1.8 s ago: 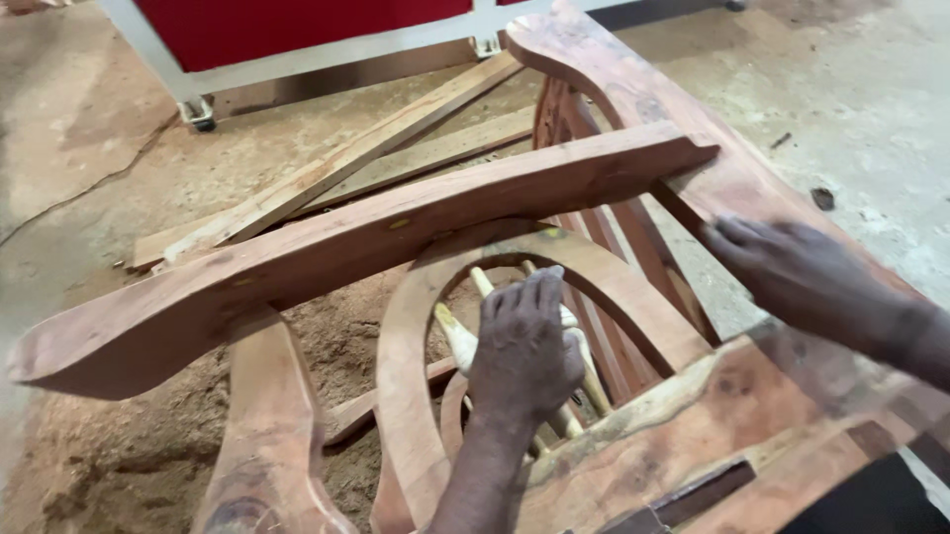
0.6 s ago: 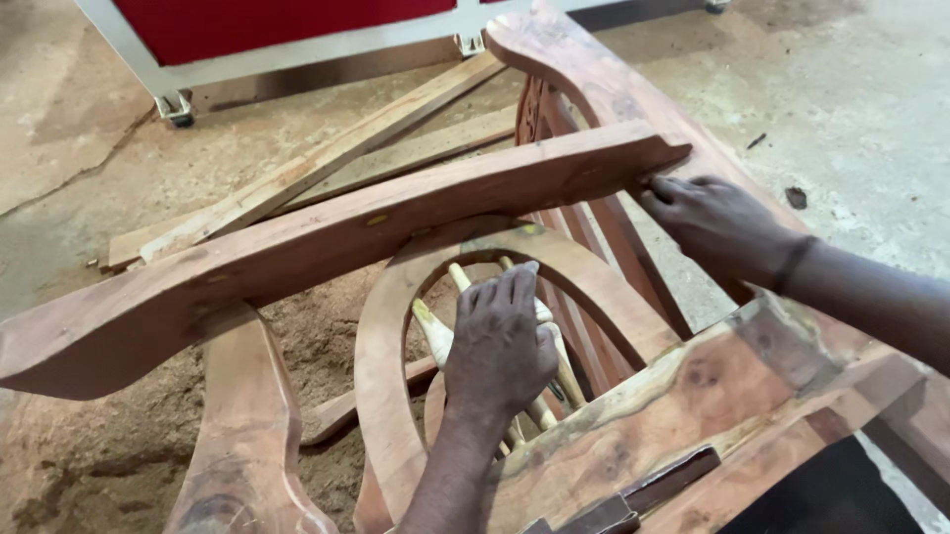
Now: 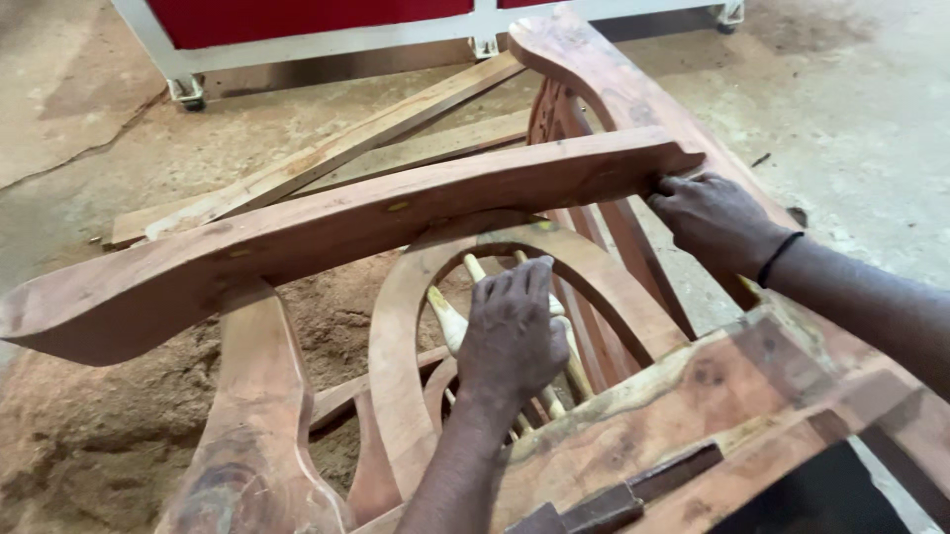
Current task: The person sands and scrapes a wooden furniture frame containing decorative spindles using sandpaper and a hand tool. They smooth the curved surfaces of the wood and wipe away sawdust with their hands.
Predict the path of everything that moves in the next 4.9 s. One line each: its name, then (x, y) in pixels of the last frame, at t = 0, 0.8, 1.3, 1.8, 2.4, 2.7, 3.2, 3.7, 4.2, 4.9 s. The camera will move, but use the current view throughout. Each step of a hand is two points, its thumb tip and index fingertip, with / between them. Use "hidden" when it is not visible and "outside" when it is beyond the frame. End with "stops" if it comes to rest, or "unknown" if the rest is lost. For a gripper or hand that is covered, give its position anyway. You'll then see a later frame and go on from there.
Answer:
left hand: (550, 319)/(542, 255) (544, 318)/(537, 255) (547, 317)/(538, 254) (551, 319)/(541, 256) (538, 316)/(534, 254) (541, 317)/(535, 253) (539, 319)/(533, 257) (541, 302)/(538, 257) (662, 219)/(631, 191) (752, 267)/(729, 221)
right hand: (677, 229)/(647, 184) (745, 279)/(710, 241) (732, 278)/(703, 238) (738, 269)/(705, 234) (737, 273)/(701, 234) (671, 203)/(657, 190) (660, 206)/(646, 191) (832, 207)/(807, 204) (822, 209)/(800, 211) (812, 194)/(790, 202)

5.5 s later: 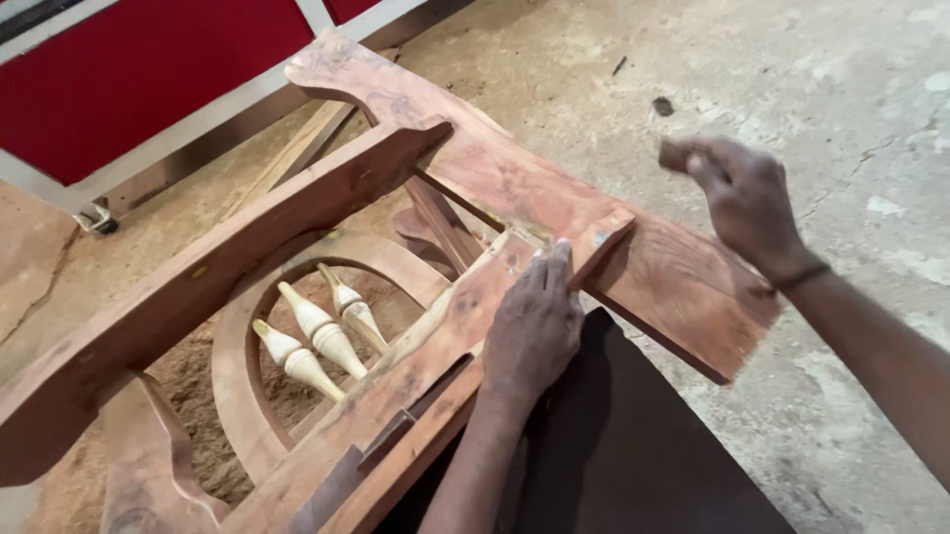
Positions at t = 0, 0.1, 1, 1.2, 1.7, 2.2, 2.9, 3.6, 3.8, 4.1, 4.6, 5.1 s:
folded brown sandpaper piece: (677, 154) (673, 194) (630, 232) (601, 224) (598, 261) (714, 226) (757, 226) (709, 219) (691, 222) (660, 224) (606, 228) (584, 297)
left hand: (571, 299)/(558, 244) (566, 298)/(554, 246) (542, 318)/(523, 268) (553, 297)/(535, 251) (560, 290)/(540, 242) (566, 290)/(543, 253) (606, 274)/(606, 221) (594, 244)/(587, 201) (575, 276)/(562, 225) (574, 297)/(568, 229) (575, 307)/(576, 233) (578, 301)/(586, 233)
right hand: (688, 162)/(667, 148) (691, 196)/(667, 182) (635, 242)/(632, 202) (609, 244)/(602, 202) (598, 274)/(603, 223) (730, 245)/(732, 211) (776, 233)/(769, 208) (725, 223)/(713, 208) (704, 217)/(694, 197) (623, 255)/(625, 217) (612, 268)/(603, 218) (609, 280)/(590, 239)

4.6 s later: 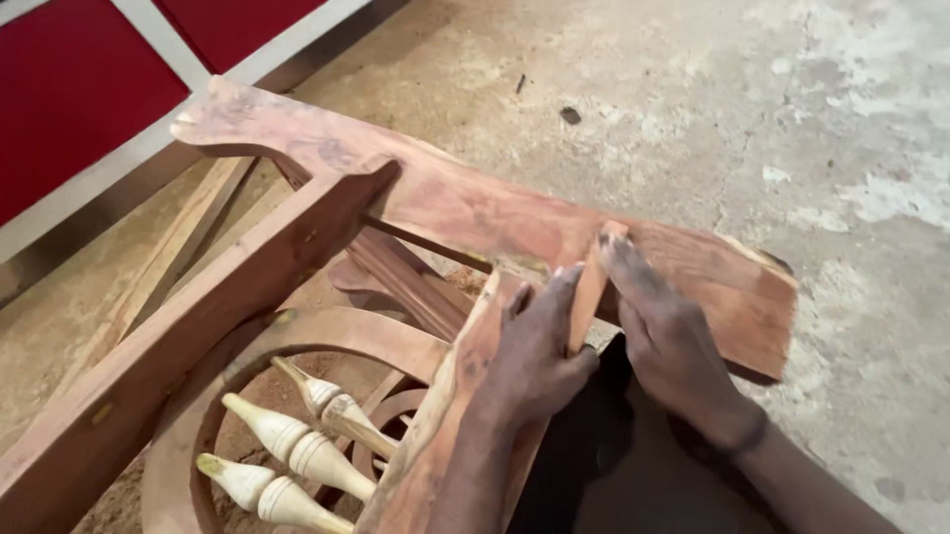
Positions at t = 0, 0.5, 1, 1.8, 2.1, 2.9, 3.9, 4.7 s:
folded brown sandpaper piece: (612, 249) (604, 333) (631, 312) (670, 281) (666, 324) hidden hidden (663, 235)
right hand: (627, 293)/(607, 239) (627, 308)/(598, 265) (628, 300)/(601, 252) (703, 291)/(671, 259) (700, 322)/(682, 298) (627, 280)/(625, 233) (624, 265)/(615, 222) (672, 254)/(664, 231)

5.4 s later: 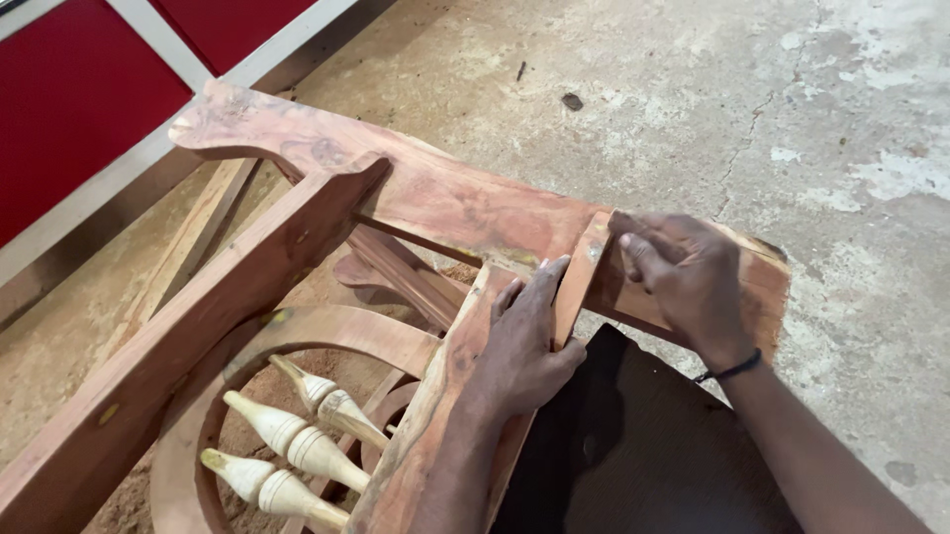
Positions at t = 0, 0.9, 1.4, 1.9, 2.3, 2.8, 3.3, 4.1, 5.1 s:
folded brown sandpaper piece: (631, 230) (611, 249) (636, 228) (632, 225) (629, 223) (625, 220) (614, 217) hidden hidden
right hand: (625, 237)/(622, 220) (621, 303)/(613, 246) (658, 248)/(634, 212) (630, 260)/(617, 219) (640, 250)/(626, 214) (628, 236)/(615, 203) (624, 242)/(607, 206) (632, 256)/(617, 220) (626, 251)/(607, 217)

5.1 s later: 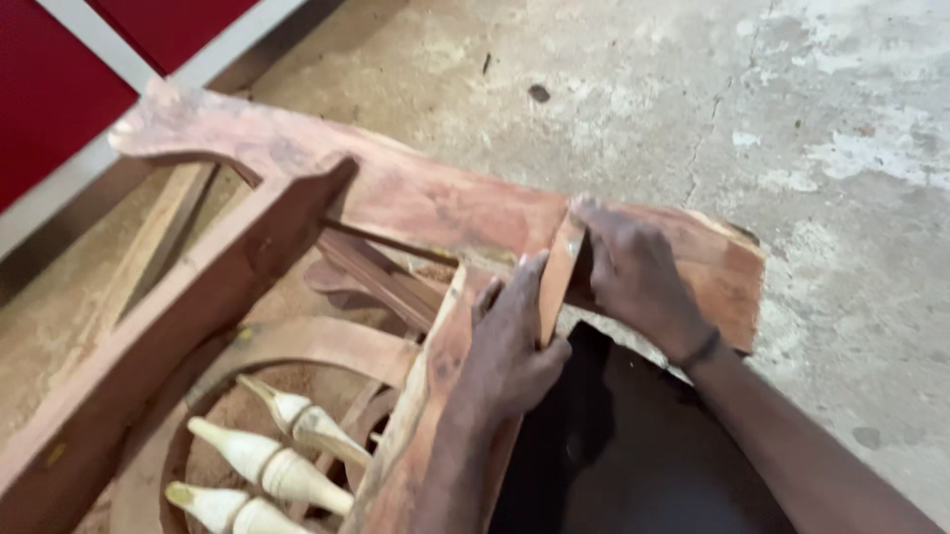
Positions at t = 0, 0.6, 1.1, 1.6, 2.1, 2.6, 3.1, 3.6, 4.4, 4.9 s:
right hand: (602, 251)/(580, 218) (607, 246)/(586, 205) (607, 243)/(585, 206) (601, 250)/(581, 209) (603, 245)/(586, 211) (605, 248)/(585, 215) (594, 255)/(586, 219) (569, 203)/(537, 194) (569, 207)/(535, 195) (466, 187)/(448, 181)

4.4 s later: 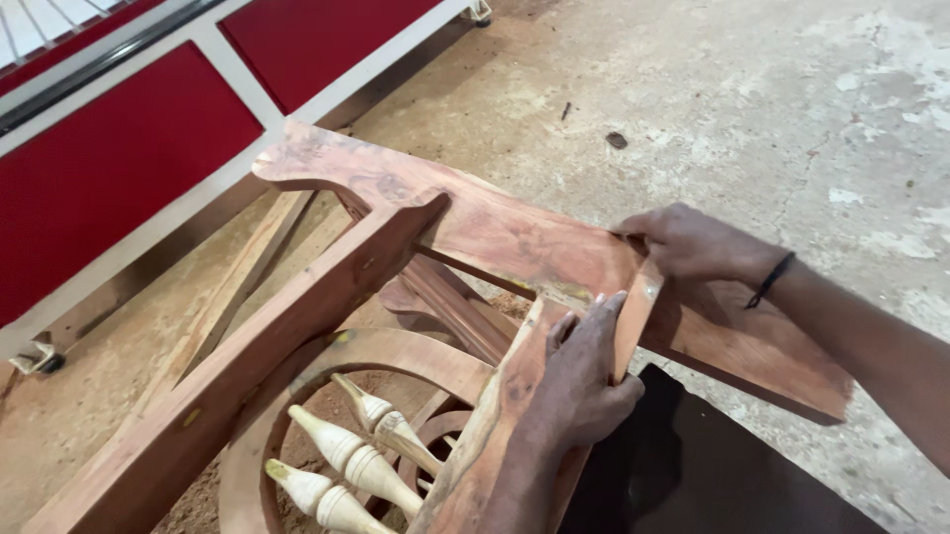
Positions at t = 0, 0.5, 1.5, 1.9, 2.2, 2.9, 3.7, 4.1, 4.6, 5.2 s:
left hand: (633, 383)/(616, 292) (633, 377)/(616, 287) (631, 377)/(618, 289) (631, 379)/(620, 292) (634, 372)/(618, 286) (628, 364)/(617, 281) (642, 356)/(625, 267) (647, 353)/(632, 269) (654, 351)/(633, 267) (655, 342)/(634, 260)
right hand: (648, 245)/(613, 231) (547, 218)/(529, 211) (676, 311)/(666, 256) (690, 292)/(652, 251) (687, 306)/(664, 254) (670, 301)/(670, 249) (683, 270)/(673, 244) (672, 260)/(660, 234) (681, 263)/(671, 257) (672, 264)/(657, 247)

